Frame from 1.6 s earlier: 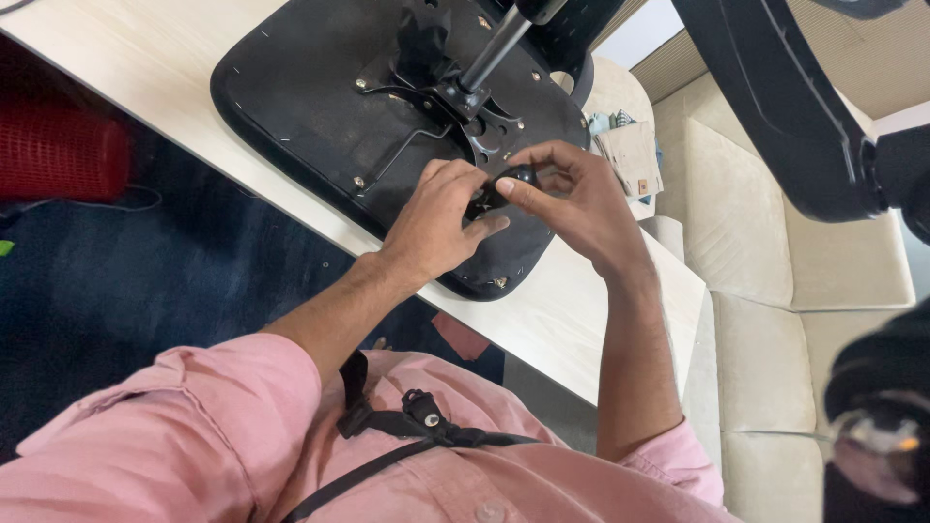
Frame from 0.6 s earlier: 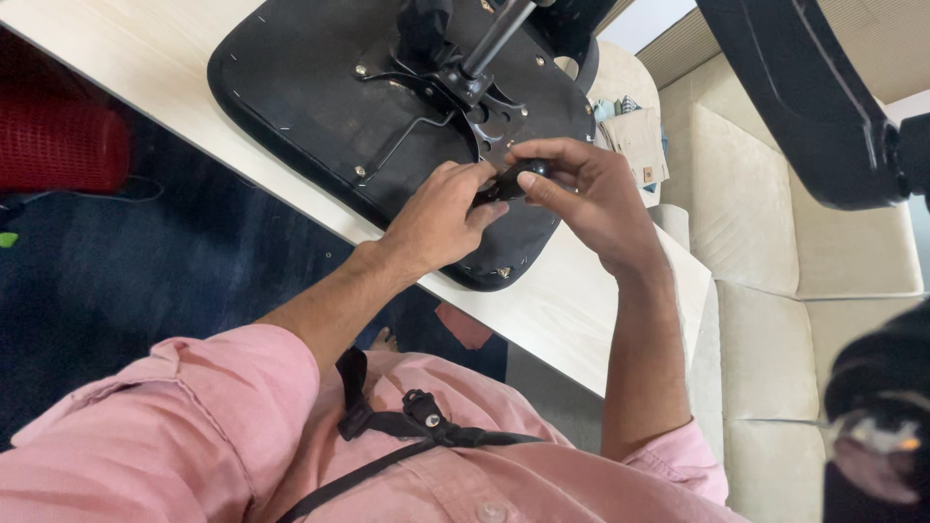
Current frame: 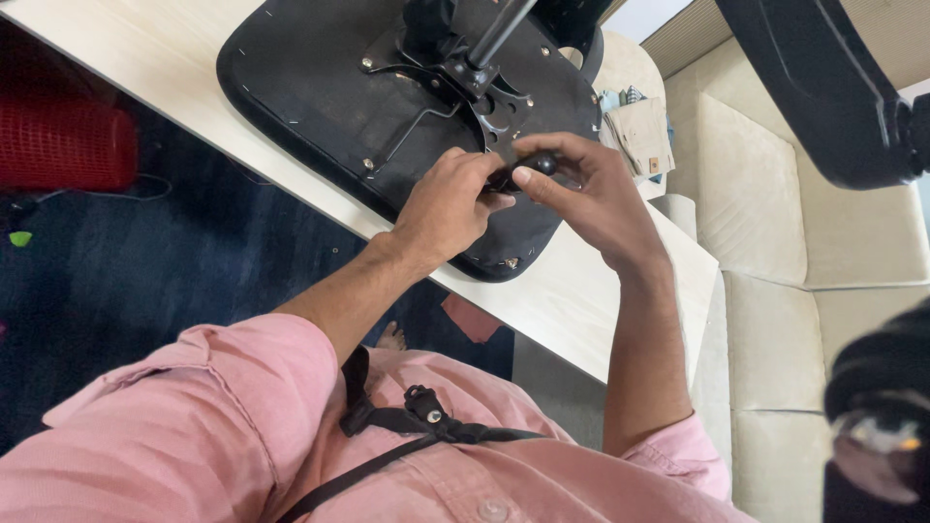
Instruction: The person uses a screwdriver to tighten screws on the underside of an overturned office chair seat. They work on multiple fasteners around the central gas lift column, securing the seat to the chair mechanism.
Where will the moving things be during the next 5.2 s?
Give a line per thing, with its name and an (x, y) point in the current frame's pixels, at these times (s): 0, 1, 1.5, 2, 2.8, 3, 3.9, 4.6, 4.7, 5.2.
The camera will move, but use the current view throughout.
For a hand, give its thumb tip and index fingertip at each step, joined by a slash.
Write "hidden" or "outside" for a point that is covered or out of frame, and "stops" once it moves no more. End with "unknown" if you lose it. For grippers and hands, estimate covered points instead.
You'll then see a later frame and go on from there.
black-handled screwdriver: (517, 173) (512, 190) (506, 191) (511, 184) (511, 185) (508, 186) (511, 179) (514, 174) stops
right hand: (522, 176)/(523, 148) (519, 183)/(519, 167) (517, 189)/(516, 168) (522, 190)/(514, 164) (524, 183)/(518, 160) (521, 179)/(517, 157) (525, 182)/(517, 150) stops

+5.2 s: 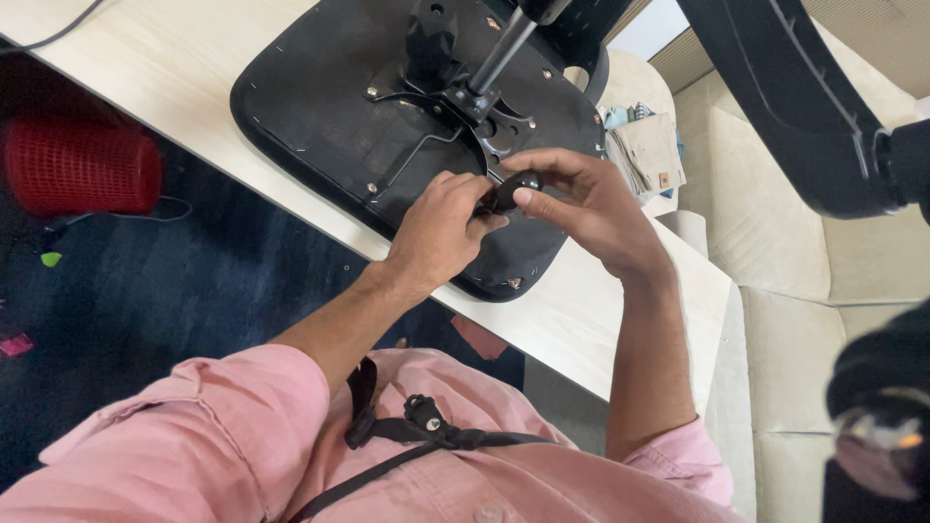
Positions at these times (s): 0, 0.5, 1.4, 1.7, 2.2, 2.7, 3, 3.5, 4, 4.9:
black-handled screwdriver: (506, 193) (507, 197) (506, 198) (510, 202) (510, 200) (515, 196) (515, 193) (512, 195) (518, 199) (490, 178)
left hand: (508, 223)/(498, 201) (509, 226)/(503, 195) (510, 226)/(501, 198) (513, 231)/(504, 197) (512, 227)/(497, 201) (513, 224)/(512, 192) (507, 221)/(500, 200) (511, 226)/(508, 197) (512, 230)/(505, 200) (463, 215)/(452, 189)
right hand: (517, 199)/(512, 169) (516, 201)/(511, 172) (513, 197)/(508, 170) (516, 187)/(512, 166) (515, 194)/(512, 171) (522, 194)/(514, 171) (520, 200)/(516, 171) (518, 202)/(516, 170) (514, 202)/(515, 177) (494, 191)/(499, 144)

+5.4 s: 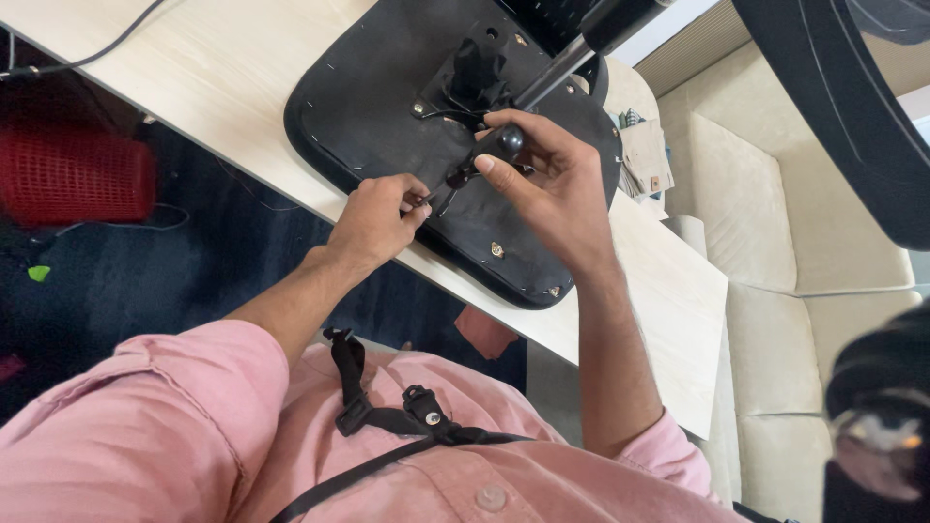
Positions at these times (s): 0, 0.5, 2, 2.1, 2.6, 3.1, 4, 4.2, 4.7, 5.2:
black-handled screwdriver: (474, 161) (464, 163) (465, 167) (463, 167) (462, 169) (463, 167) (462, 163) (457, 159) (455, 165) (447, 152)
left hand: (427, 211)/(424, 196) (427, 201)/(426, 195) (417, 216)/(422, 208) (417, 214)/(422, 207) (408, 207)/(409, 208) (421, 205)/(412, 201) (425, 207)/(408, 211) (424, 208)/(406, 210) (418, 218)/(408, 212) (413, 211)/(409, 207)
right hand: (478, 166)/(488, 119) (465, 169)/(475, 127) (474, 163)/(484, 126) (472, 164)/(483, 125) (471, 163)/(483, 124) (471, 160)/(484, 123) (465, 150)/(483, 112) (470, 151)/(487, 100) (456, 140)/(487, 134) (448, 136)/(466, 103)

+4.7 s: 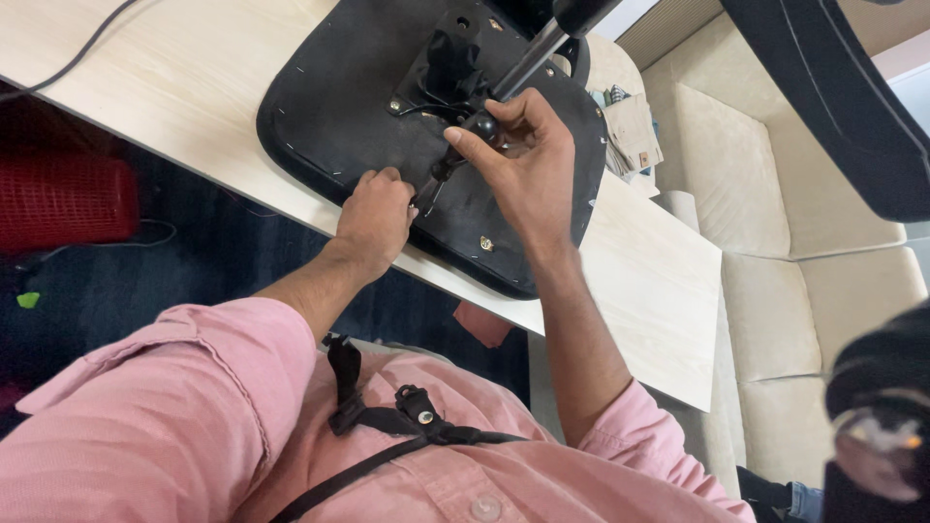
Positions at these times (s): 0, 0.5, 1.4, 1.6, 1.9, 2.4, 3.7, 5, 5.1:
black-handled screwdriver: (452, 157) (443, 144) (450, 145) (450, 148) (452, 144) (460, 146) (476, 152) (472, 142) (477, 140)
left hand: (417, 212)/(406, 207) (411, 206)/(407, 202) (405, 200)/(403, 185) (399, 195)/(410, 176) (440, 176)/(432, 149) (458, 166)/(445, 144) (486, 174)/(475, 150) (477, 164)/(466, 142) (480, 161)/(473, 131)
right hand: (454, 131)/(485, 123) (446, 127)/(462, 94) (445, 113)/(489, 121) (443, 111)/(494, 126) (435, 102)/(496, 122) (462, 132)/(461, 107) (482, 135)/(479, 120) (493, 120)/(488, 109) (495, 123)/(488, 104)

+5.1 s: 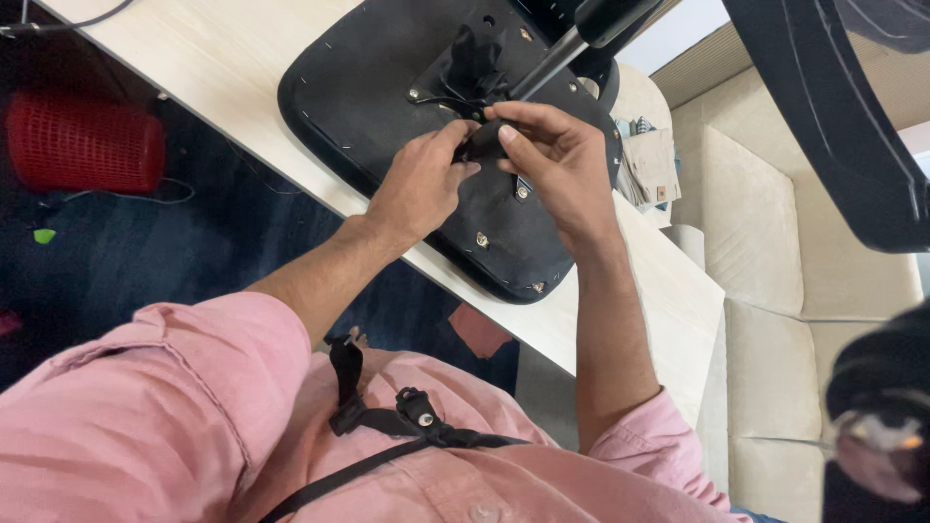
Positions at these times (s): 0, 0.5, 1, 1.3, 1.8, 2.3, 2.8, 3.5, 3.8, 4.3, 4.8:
left hand: (481, 164)/(478, 133) (489, 176)/(479, 141) (485, 176)/(475, 148) (490, 181)/(478, 144) (490, 170)/(483, 144) (487, 173)/(479, 139) stops
right hand: (498, 127)/(494, 107) (493, 132)/(494, 117) (495, 132)/(494, 118) (499, 135)/(500, 121) (496, 138)/(491, 120) (501, 136)/(497, 118) (499, 136)/(495, 119) (504, 139)/(496, 121) (512, 144)/(504, 122) (506, 138)/(501, 122) (506, 139)/(500, 123)

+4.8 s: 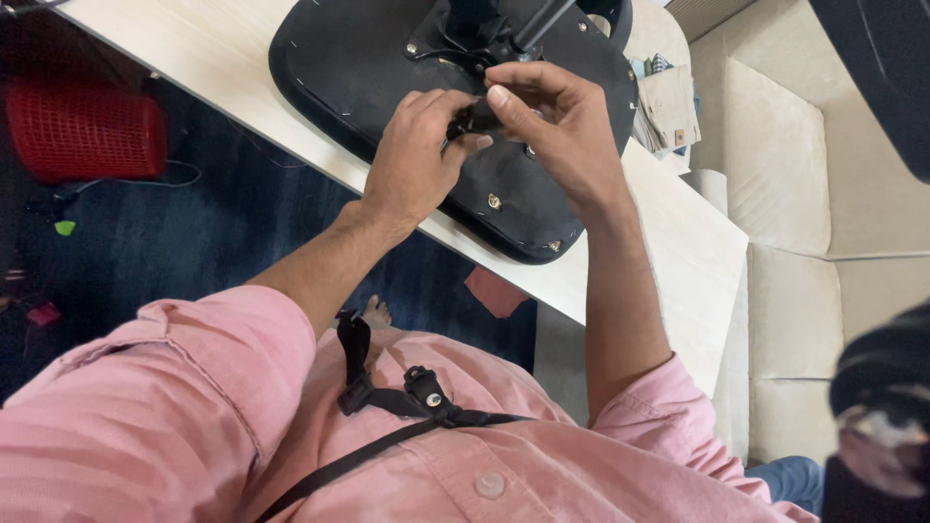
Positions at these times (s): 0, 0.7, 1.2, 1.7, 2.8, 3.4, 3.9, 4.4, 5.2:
left hand: (488, 142)/(476, 108) (497, 149)/(481, 106) (491, 146)/(477, 96) (488, 143)/(476, 83) (500, 149)/(473, 60) (490, 139)/(477, 58) stops

